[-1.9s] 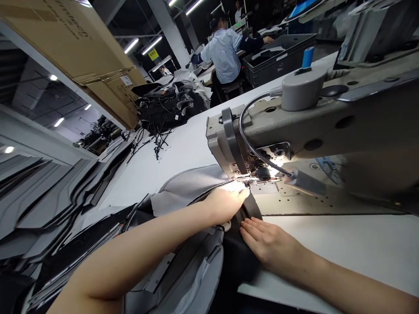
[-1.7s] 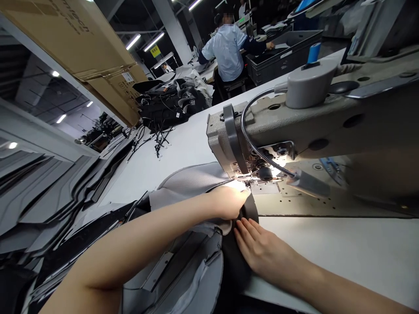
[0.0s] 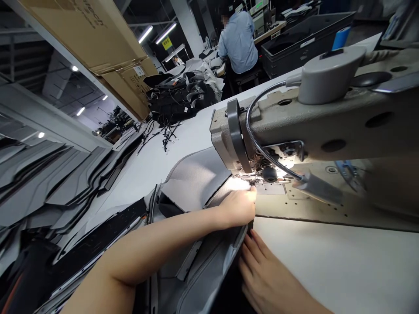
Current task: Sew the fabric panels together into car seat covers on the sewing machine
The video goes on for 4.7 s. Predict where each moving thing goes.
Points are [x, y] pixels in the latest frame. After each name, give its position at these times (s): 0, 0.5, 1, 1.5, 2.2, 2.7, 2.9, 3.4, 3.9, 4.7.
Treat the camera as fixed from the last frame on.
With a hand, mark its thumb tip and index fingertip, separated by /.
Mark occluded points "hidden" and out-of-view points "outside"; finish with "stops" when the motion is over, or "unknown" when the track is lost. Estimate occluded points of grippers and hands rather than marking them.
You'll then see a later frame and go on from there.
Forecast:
grey and black car seat cover: [174, 244] [163, 248] [167, 245] [176, 238] [183, 220] [185, 220] [186, 219] [184, 219] [184, 223] [187, 221]
left hand: [249, 202]/[255, 188] [222, 261]/[242, 231] [231, 236]/[241, 220] [242, 227]/[251, 217] [243, 198]/[248, 192] [247, 199]/[250, 191] [247, 199]/[250, 191] [243, 202]/[250, 197] [246, 210]/[256, 191] [244, 210]/[251, 193]
right hand: [234, 283]/[233, 257] [208, 306]/outside [239, 285]/[228, 267] [251, 277]/[235, 259] [265, 234]/[245, 228] [265, 199]/[254, 189] [263, 198]/[254, 188] [260, 239]/[242, 229] [260, 258]/[242, 233] [255, 237]/[242, 222]

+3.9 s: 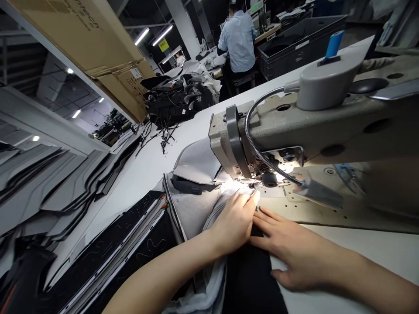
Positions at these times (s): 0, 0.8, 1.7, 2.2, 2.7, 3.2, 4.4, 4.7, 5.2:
grey and black car seat cover: [185, 229] [188, 226] [188, 220] [189, 212] [192, 212] [189, 219] [187, 230] [187, 228] [188, 224]
left hand: [247, 214]/[257, 194] [246, 213]/[251, 196] [244, 205]/[249, 198] [244, 208]/[249, 199] [243, 219]/[250, 207] [244, 234]/[251, 199] [245, 250]/[251, 213] [250, 232]/[252, 200] [249, 235]/[250, 200]
right hand: [263, 263]/[244, 237] [257, 242]/[243, 226] [263, 257]/[240, 235] [270, 278]/[240, 256] [265, 271]/[237, 250] [251, 301]/[232, 266] unknown

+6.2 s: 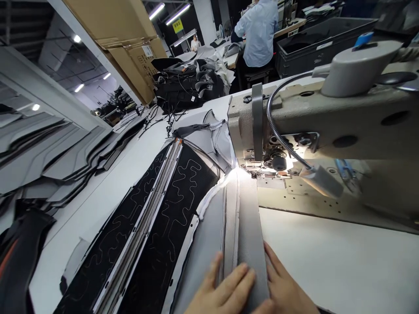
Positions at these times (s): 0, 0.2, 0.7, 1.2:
grey and black car seat cover: [183, 220] [182, 223] [176, 226] [177, 221]
left hand: [241, 303]/[265, 293] [159, 248]/[182, 227] [260, 277]/[250, 226] [244, 240]/[250, 213]
right hand: [251, 286]/[235, 272] [245, 296]/[223, 285] [243, 295]/[224, 283] [251, 305]/[223, 289]

